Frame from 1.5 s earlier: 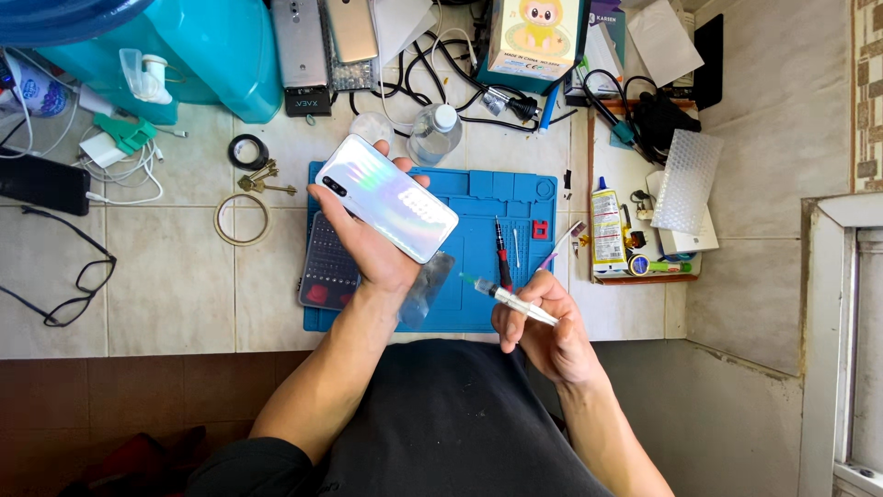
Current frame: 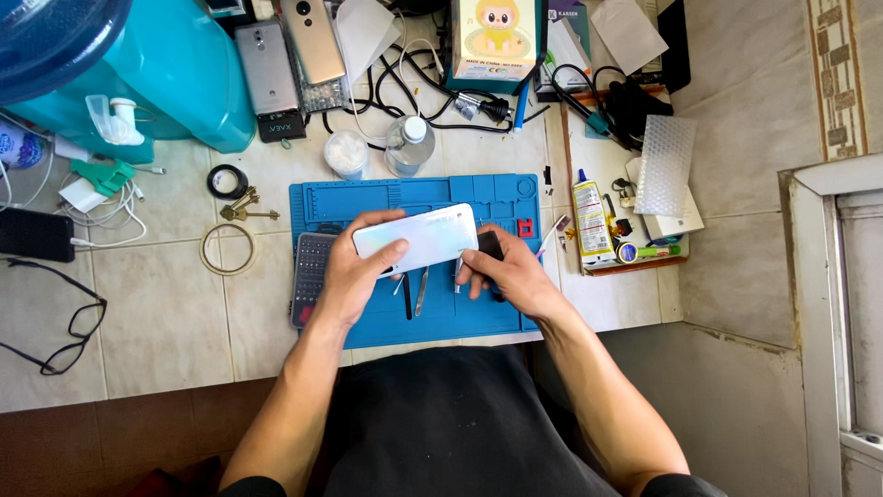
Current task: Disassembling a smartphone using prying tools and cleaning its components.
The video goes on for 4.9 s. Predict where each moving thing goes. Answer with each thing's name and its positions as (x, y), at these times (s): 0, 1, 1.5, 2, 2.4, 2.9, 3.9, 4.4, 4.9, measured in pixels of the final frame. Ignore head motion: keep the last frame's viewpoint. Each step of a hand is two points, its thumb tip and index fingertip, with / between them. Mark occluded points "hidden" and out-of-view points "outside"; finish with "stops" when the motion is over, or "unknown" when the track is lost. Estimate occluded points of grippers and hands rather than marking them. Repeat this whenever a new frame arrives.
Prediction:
white iridescent smartphone: (417, 239) (414, 243) (418, 252) (417, 261) (422, 261) (441, 244) (443, 272) (440, 279) (425, 259)
thin dark plastic prying sheet: (490, 251) (485, 259) (483, 268) (482, 272) (489, 272) (498, 258) (484, 265) (477, 274) (462, 305)
left hand: (396, 236)/(393, 210) (385, 236)/(373, 209) (421, 286)/(408, 219) (422, 289)/(414, 228) (432, 291)/(418, 231) (448, 272)/(418, 218) (458, 286)/(428, 237) (453, 273)/(437, 256) (433, 249)/(419, 233)
right hand: (467, 250)/(464, 253) (478, 244)/(479, 268) (473, 262)/(479, 286) (473, 263)/(476, 292) (482, 269)/(480, 298) (493, 247)/(480, 270) (485, 247)/(475, 270) (481, 254)/(476, 275) (460, 286)/(461, 306)

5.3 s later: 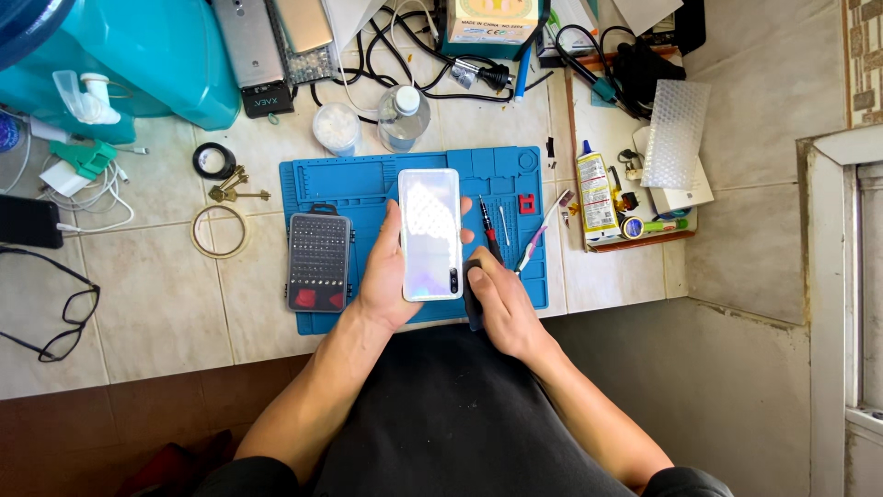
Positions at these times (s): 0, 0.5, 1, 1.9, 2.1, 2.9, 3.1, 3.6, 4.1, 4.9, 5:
white iridescent smartphone: (430, 235) (417, 226) (410, 218) (422, 220) (434, 235) (445, 251) (444, 260) (447, 263) (448, 275) (440, 278) (440, 279)
thin dark plastic prying sheet: (472, 295) (471, 305) (456, 309) (478, 307) (478, 310) (488, 276) (485, 271) (495, 252) (506, 251) (473, 234) (473, 235)
left hand: (395, 198)/(450, 189) (376, 199)/(429, 177) (357, 214)/(396, 167) (368, 198)/(425, 169) (391, 201)/(455, 194) (416, 220)/(458, 219) (419, 228)/(457, 226) (417, 226)/(457, 221) (413, 248)/(473, 245) (419, 270)/(461, 259) (419, 269)/(462, 258)
right hand: (478, 263)/(469, 290) (479, 273)/(472, 298) (471, 270)/(462, 298) (487, 253)/(484, 285) (476, 261)/(474, 293) (494, 248)/(497, 274) (494, 244)/(496, 269) (500, 233)/(502, 254) (500, 224)/(498, 220) (469, 229)/(481, 235) (468, 229)/(482, 235)

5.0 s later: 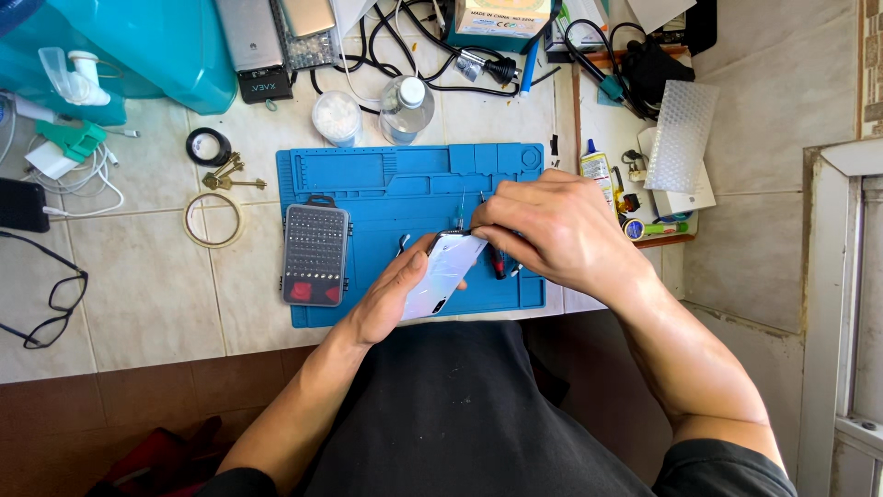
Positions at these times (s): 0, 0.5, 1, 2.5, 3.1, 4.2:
white iridescent smartphone: (441, 275) (443, 275) (442, 277) (440, 281) (436, 261) (424, 235)
thin dark plastic prying sheet: (479, 232) (477, 230) hidden (494, 236) (477, 273) (477, 312)
left hand: (420, 265)/(464, 255) (426, 264)/(466, 247) (427, 265)/(466, 246) (413, 236)/(475, 252) (410, 231)/(456, 229) (384, 202)/(434, 185)
right hand: (474, 226)/(488, 233) (473, 225)/(492, 239) (470, 226)/(487, 240) (494, 236)/(510, 247) (477, 238)/(476, 260) (469, 269)/(472, 293)

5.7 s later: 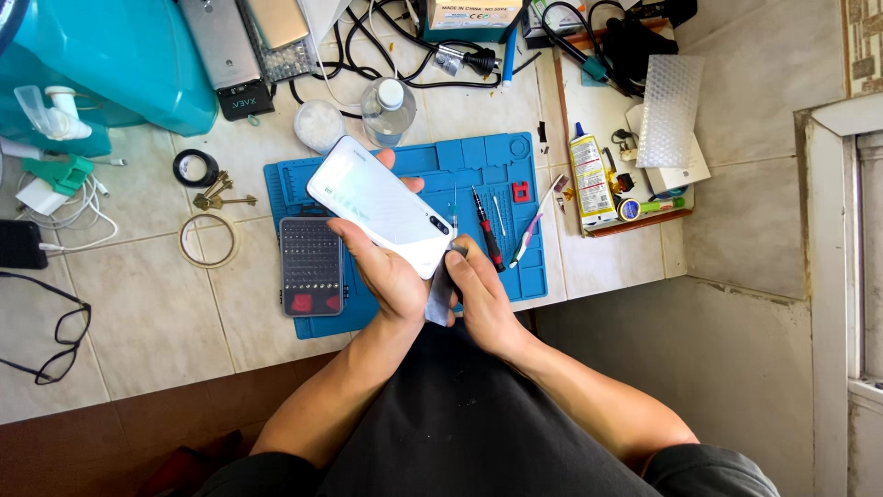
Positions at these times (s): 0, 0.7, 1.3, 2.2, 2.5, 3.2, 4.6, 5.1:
white iridescent smartphone: (381, 207) (380, 198) (381, 200) (411, 236) (413, 237) (409, 263) (395, 231) (403, 235)
thin dark plastic prying sheet: (441, 291) (438, 294) (460, 278) (458, 256) (458, 255) (450, 255) (447, 295) (456, 307)
left hand: (333, 226)/(360, 161) (336, 221)/(362, 157) (343, 225)/(357, 151) (449, 298)/(404, 199) (400, 324)/(398, 192) (411, 243)/(396, 197) (383, 213)/(358, 171) (361, 204)/(381, 168)
right hand: (456, 252)/(445, 272) (450, 258)/(443, 278) (457, 233)/(448, 249) (466, 213)/(458, 236) (468, 213)/(460, 235) (449, 211)/(450, 238) (440, 263)/(453, 289) (449, 270)/(460, 300)

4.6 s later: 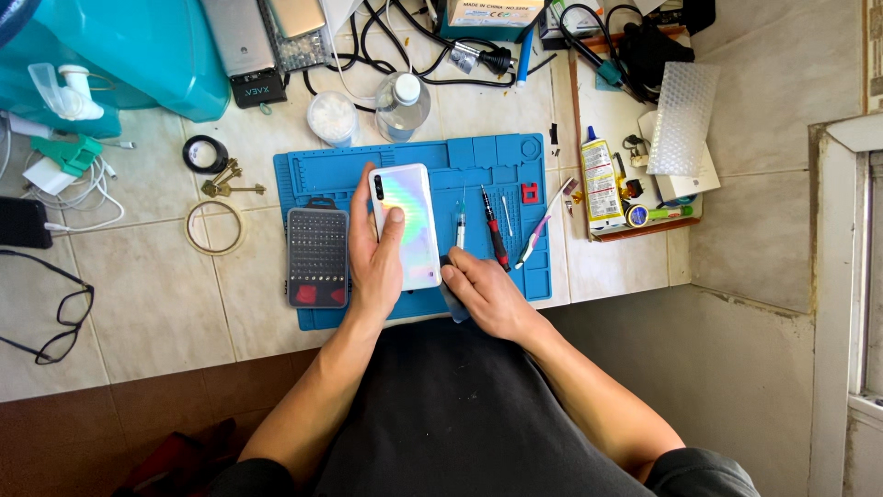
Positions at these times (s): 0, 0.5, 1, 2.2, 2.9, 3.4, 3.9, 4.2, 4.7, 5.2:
white iridescent smartphone: (406, 226) (413, 230) (420, 235) (421, 228) (442, 239) (449, 243) (448, 241) (444, 232) (451, 236) (451, 234)
thin dark plastic prying sheet: (454, 293) (463, 305) (472, 307) (487, 262) (504, 225) (489, 206) (492, 205) (494, 226) (505, 232) (495, 251)
left hand: (395, 207)/(371, 164) (374, 197)/(395, 162) (383, 203)/(396, 162) (412, 231)/(362, 158) (439, 287)/(414, 188) (443, 280)/(434, 210) (453, 271)/(434, 214) (451, 259)/(426, 208) (464, 272)/(429, 219) (463, 266)/(423, 217)
right hand: (449, 261)/(461, 287) (457, 268)/(467, 298) (457, 270)/(465, 297) (490, 237)/(482, 264) (496, 213)/(499, 228) (488, 207)/(492, 221) (498, 212)/(495, 205) (503, 231)/(506, 240) (506, 238)/(502, 255) (500, 238)/(494, 258)

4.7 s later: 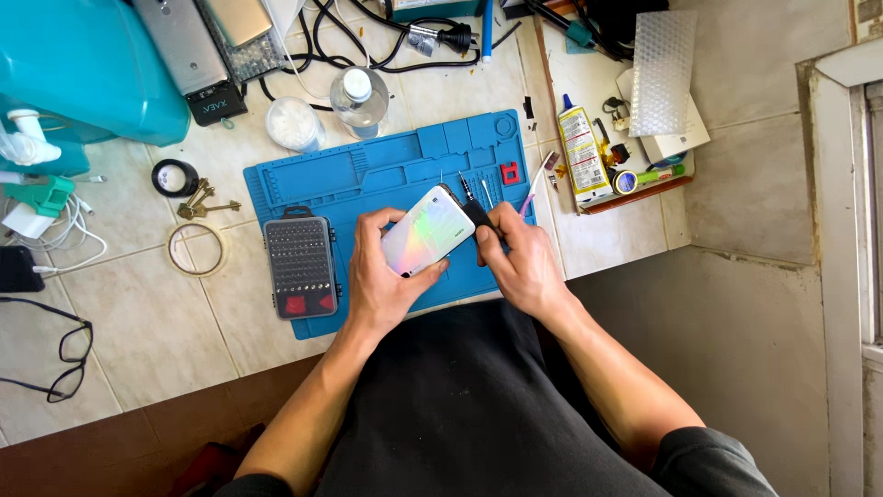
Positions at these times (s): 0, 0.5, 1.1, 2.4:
white iridescent smartphone: (425, 232) (424, 230) (431, 229) (461, 233)
thin dark plastic prying sheet: (479, 221) (471, 241) (472, 242) hidden
left hand: (444, 266)/(400, 217) (442, 260)/(393, 217) (448, 264)/(399, 216) (427, 278)/(410, 190)
right hand: (480, 227)/(479, 245) (474, 227)/(472, 249) (469, 233)/(467, 246) (449, 258)/(453, 197)

